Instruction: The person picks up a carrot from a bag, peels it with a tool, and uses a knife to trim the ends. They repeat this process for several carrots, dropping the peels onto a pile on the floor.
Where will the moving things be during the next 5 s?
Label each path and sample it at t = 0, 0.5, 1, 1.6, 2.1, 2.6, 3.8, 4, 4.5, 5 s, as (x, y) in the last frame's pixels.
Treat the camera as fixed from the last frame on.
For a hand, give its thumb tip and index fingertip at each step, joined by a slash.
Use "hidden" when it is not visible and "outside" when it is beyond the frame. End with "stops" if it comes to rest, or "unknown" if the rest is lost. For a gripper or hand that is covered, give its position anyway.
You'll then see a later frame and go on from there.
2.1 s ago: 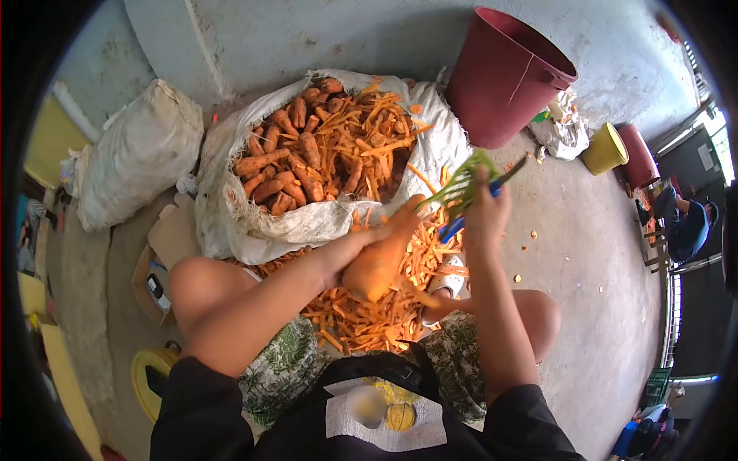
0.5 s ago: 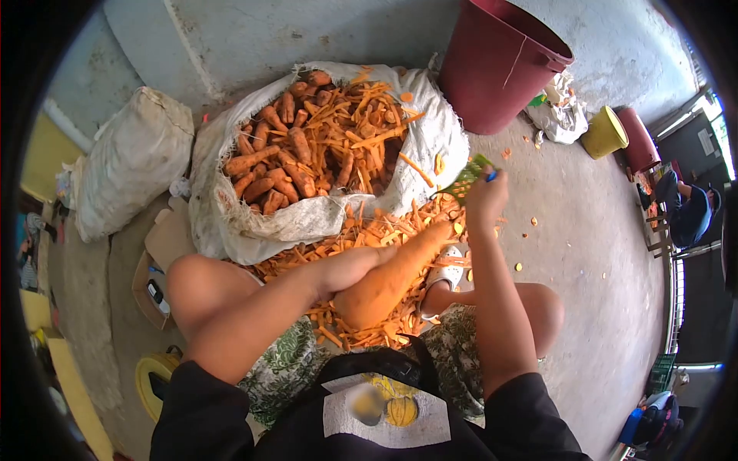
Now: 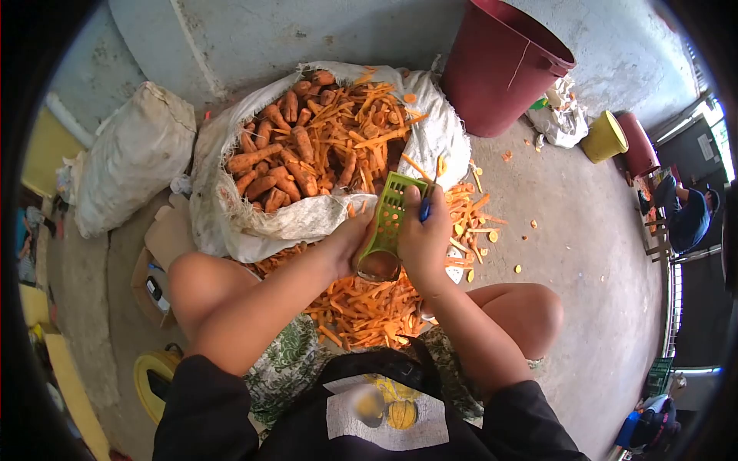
long tapered carrot: (374, 250) (407, 286) (369, 263) (401, 281) (368, 235) (365, 248) (366, 272) (369, 261) (375, 249) (365, 258)
green peeler with grater holes: (390, 221) (481, 186) (380, 228) (483, 182) (442, 204) (388, 221) (374, 234) (384, 222) (446, 180) (386, 227)
blue-handled knife: (427, 204) (506, 187) (411, 215) (508, 183) (478, 197) (432, 204) (406, 217) (415, 201) (478, 181) (424, 207)
left hand: (383, 210)/(402, 221) (408, 251)/(418, 273) (385, 218)/(401, 236) (402, 245)/(415, 268) (369, 206)/(388, 220) (374, 205)/(398, 214) (372, 217)/(391, 230) (375, 211)/(393, 227) (382, 214)/(398, 234) (375, 217)/(395, 227)
right hand: (413, 189)/(413, 187) (503, 171)/(501, 182) (398, 200)/(405, 191) (508, 171)/(501, 180) (468, 176)/(468, 185) (409, 185)/(410, 189) (392, 205)/(400, 200) (405, 200)/(414, 194) (471, 159)/(459, 172) (406, 193)/(405, 194)

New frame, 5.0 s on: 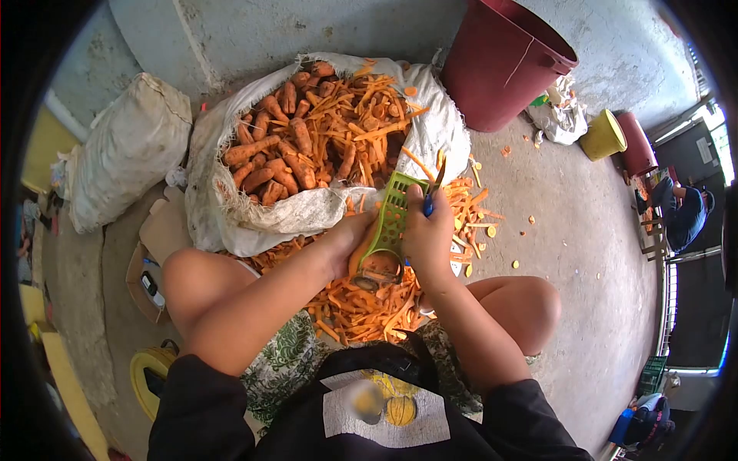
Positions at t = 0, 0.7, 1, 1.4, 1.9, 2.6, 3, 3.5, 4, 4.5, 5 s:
long tapered carrot: (368, 254) (393, 266) (404, 282) (365, 231) (362, 255) (398, 286) (376, 240) (370, 255) (387, 265) (376, 246) (368, 265)
green peeler with grater holes: (391, 222) (427, 194) (475, 182) (431, 190) (378, 224) (474, 179) (453, 175) (390, 228) (453, 181) (459, 183) (382, 234)
blue-handled knife: (430, 202) (458, 185) (502, 182) (463, 178) (416, 201) (502, 182) (488, 179) (425, 207) (482, 175) (493, 182) (418, 215)
left hand: (379, 211)/(398, 222) (399, 228)/(414, 247) (409, 245)/(415, 272) (360, 202)/(380, 219) (375, 205)/(398, 219) (411, 256)/(414, 269) (395, 224)/(388, 227) (376, 206)/(400, 220) (392, 230)/(405, 260) (394, 255)/(388, 237) (380, 216)/(397, 230)
right hand: (412, 187)/(410, 189) (453, 173)/(452, 182) (499, 167)/(493, 180) (456, 160)/(456, 167) (396, 187)/(397, 201) (500, 166)/(492, 177) (482, 157)/(470, 173) (411, 192)/(412, 193) (478, 162)/(475, 175) (488, 163)/(476, 180) (404, 200)/(407, 213)

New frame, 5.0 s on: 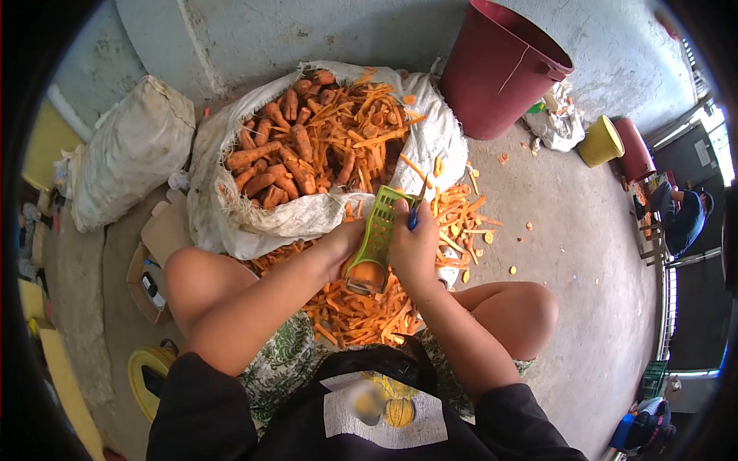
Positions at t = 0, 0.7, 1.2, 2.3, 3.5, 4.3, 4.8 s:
long tapered carrot: (364, 265) (380, 253) (379, 220) (363, 205) (367, 225) (375, 230) (375, 236)
green peeler with grater holes: (378, 234) (475, 184) (418, 256) (373, 270) (412, 225) (412, 259) (411, 250)
blue-handled knife: (413, 217) (508, 183) (421, 222) (373, 290) (430, 198) (418, 221) (423, 213)
left hand: (377, 218)/(393, 231) (391, 266)/(391, 247) (376, 251)/(375, 218) (382, 214)/(334, 145) (387, 234)/(381, 212) (376, 251)/(373, 220) (378, 251)/(376, 222)
right hand: (399, 202)/(402, 215) (503, 167)/(497, 180) (422, 228)/(427, 218) (359, 217)/(346, 200) (414, 190)/(416, 195) (408, 226)/(411, 212) (412, 215)/(419, 213)

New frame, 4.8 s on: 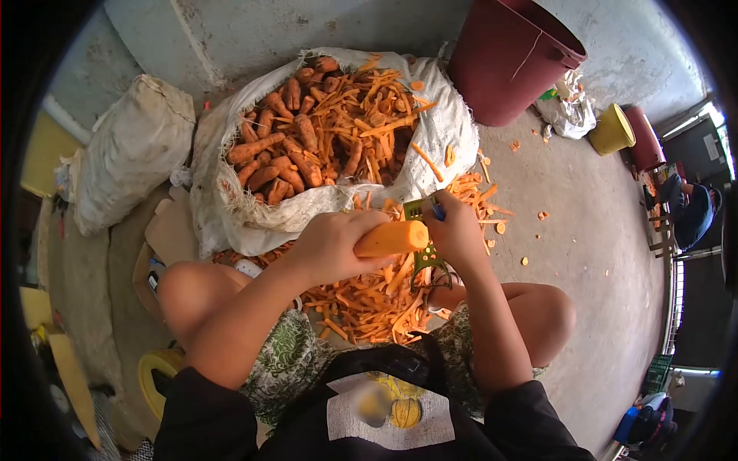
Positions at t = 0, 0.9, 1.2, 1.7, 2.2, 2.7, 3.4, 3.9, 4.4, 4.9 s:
long tapered carrot: (385, 240) (382, 224) (383, 225) (388, 233) (404, 288) (395, 270) (379, 240) (375, 240) (365, 213) (373, 227)
green peeler with grater holes: (424, 251) (419, 266) (419, 265) (422, 267) (415, 238) (361, 317) (375, 282) (408, 255) (401, 265) (406, 267)
blue-handled knife: (437, 211) (423, 231) (426, 230) (428, 228) (423, 214) (375, 316) (381, 302) (424, 208) (402, 226) (408, 228)
left hand: (389, 257)/(386, 224) (386, 247)/(383, 211) (387, 247)/(384, 207) (388, 253)/(385, 218) (391, 298)/(403, 265) (407, 299)/(415, 248) (392, 256)/(374, 213) (372, 277)/(375, 238) (366, 245)/(363, 209) (367, 265)/(370, 229)
right hand: (426, 214)/(433, 211) (420, 237)/(426, 217) (421, 236)/(429, 215) (417, 235)/(431, 214) (419, 216)/(424, 214) (345, 274)/(335, 258) (352, 252)/(335, 219) (407, 206)/(409, 207) (401, 232)/(411, 218) (402, 238)/(407, 217)

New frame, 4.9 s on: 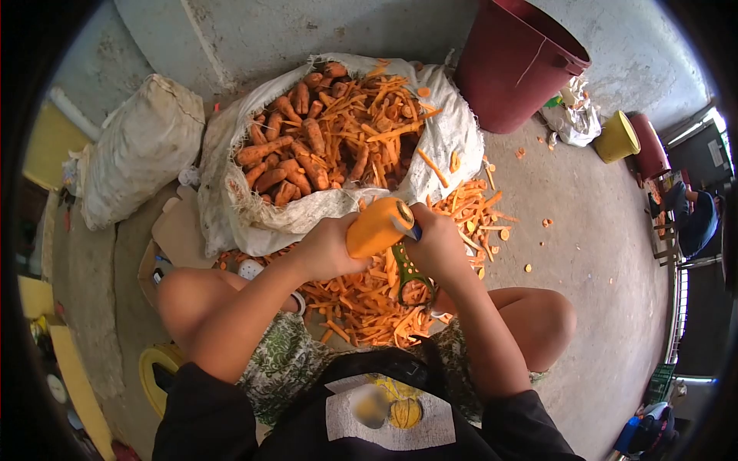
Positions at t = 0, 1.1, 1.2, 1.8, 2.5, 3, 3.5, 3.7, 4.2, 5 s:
long tapered carrot: (377, 227) (348, 264) (340, 278) (403, 222) (533, 12) hidden hidden hidden hidden hidden
green peeler with grater holes: (408, 267) (388, 280) (389, 285) (425, 254) hidden (589, 110) (493, 207) (487, 213) (474, 213) (458, 209)
blue-handled knife: (411, 229) (400, 242) (397, 249) (399, 271) outside (573, 135) (506, 185) (496, 189) (481, 192) (463, 190)
left hand: (370, 264)/(374, 229) (354, 287)/(351, 265) (361, 283)/(354, 271) (336, 199)/(335, 226) (343, 223)/(336, 241) (331, 230)/(317, 235) (297, 198)/(296, 196) (297, 229)/(290, 238) (255, 211)/(250, 210) (271, 196)/(256, 181)
right hand: (405, 239)/(410, 218) (381, 247)/(372, 252) (381, 253)/(372, 258) (430, 233)/(420, 231) unknown

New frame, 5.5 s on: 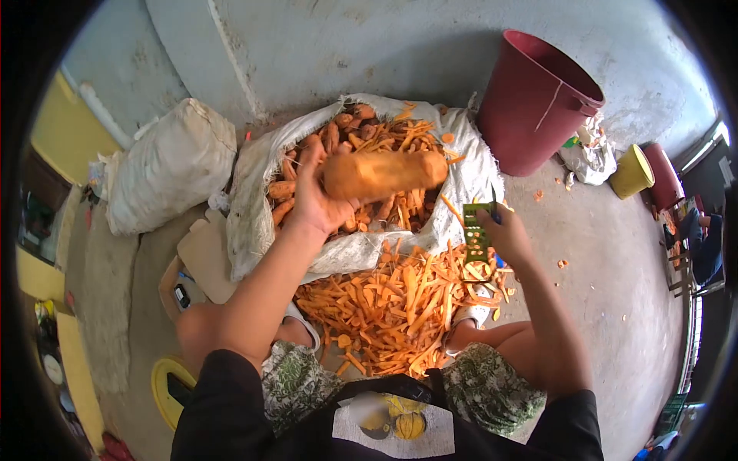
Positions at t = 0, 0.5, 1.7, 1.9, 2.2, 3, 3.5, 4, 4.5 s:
green peeler with grater holes: (476, 239) (437, 277) (436, 306) (437, 306) (438, 306) (462, 277) (436, 267) (438, 270) (444, 271)
blue-handled knife: (496, 214) (449, 240) (428, 268) (429, 270) (433, 267) (436, 244) (438, 230) (438, 236) (443, 238)
thick blemished carrot: (383, 173) (388, 304) (390, 277) (392, 277) (391, 275) (393, 294) (382, 271) (384, 262) (382, 250)
left hand: (325, 149)/(351, 144) (384, 272)/(414, 296) (378, 245)/(413, 276) (381, 245)/(416, 276) (382, 245)/(416, 274) (389, 264)/(419, 296) (373, 244)/(405, 265) (373, 234)/(406, 255) (368, 225)/(400, 240)
right hand: (479, 212)/(482, 221) (435, 240)/(436, 245) (432, 275)/(441, 266) (433, 276)/(442, 268) (437, 275)/(445, 267) (467, 259)/(470, 261) (435, 236)/(441, 241) (439, 243)/(446, 245) (444, 246)/(452, 246)

